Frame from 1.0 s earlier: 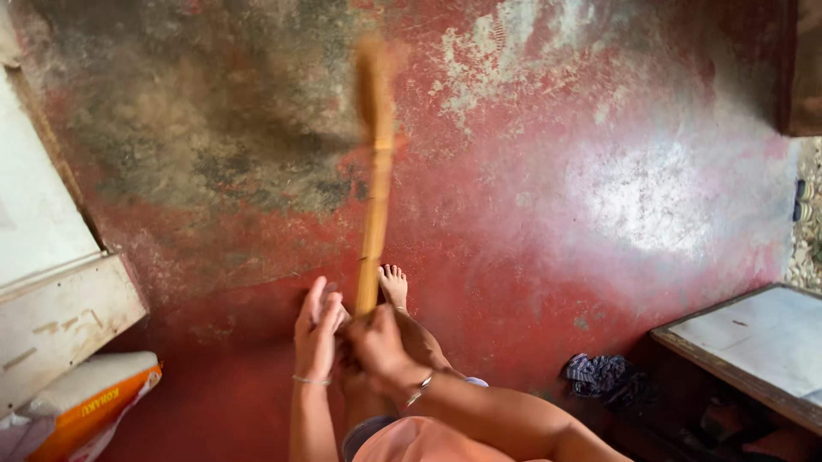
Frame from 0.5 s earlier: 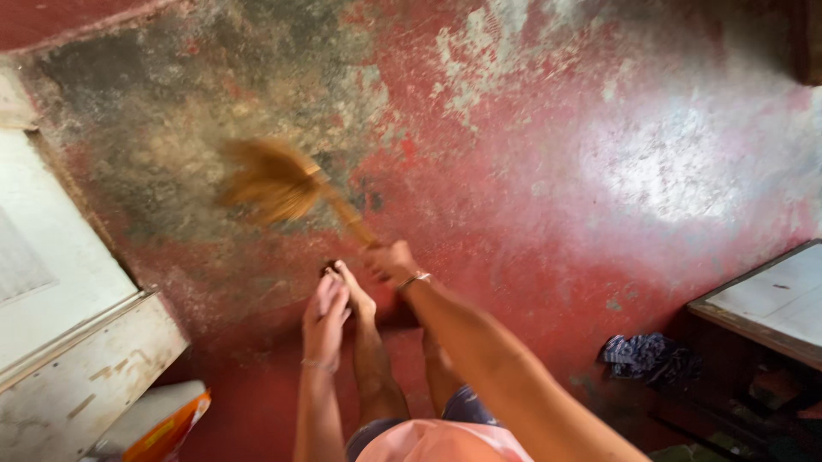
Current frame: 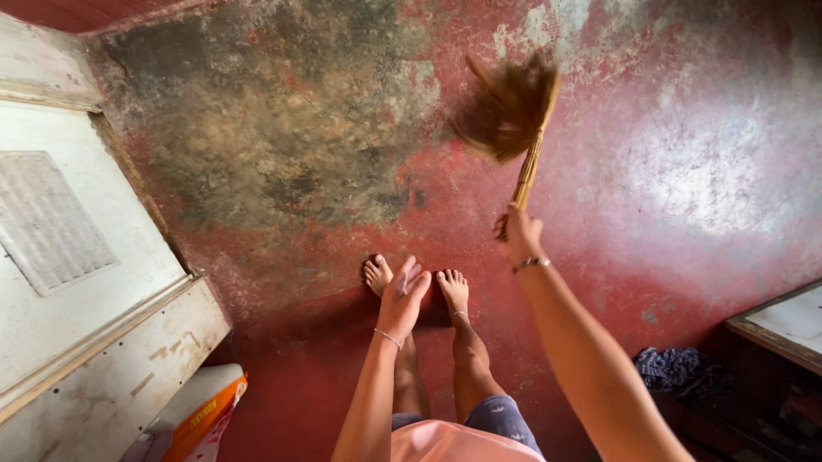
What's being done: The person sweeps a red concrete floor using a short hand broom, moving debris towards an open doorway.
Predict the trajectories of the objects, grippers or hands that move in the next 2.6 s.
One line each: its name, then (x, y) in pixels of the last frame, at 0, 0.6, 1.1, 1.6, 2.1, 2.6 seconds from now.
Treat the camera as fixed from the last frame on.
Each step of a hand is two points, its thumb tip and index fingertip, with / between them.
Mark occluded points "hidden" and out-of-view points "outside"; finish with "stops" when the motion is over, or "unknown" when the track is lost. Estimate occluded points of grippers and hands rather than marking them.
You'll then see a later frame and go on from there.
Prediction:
short straw hand broom: (538, 135) (215, 170) (183, 147) (292, 72) (325, 101) (261, 69)
left hand: (425, 274)/(411, 256) (248, 316)/(228, 310) (230, 193)/(225, 192) (314, 162)/(307, 143) (169, 229)/(175, 191) (314, 136)/(298, 126)
right hand: (506, 205)/(500, 209) (267, 315)/(266, 311) (314, 236)/(309, 234) (363, 232)/(359, 233) (406, 220)/(401, 221) (457, 209)/(449, 210)

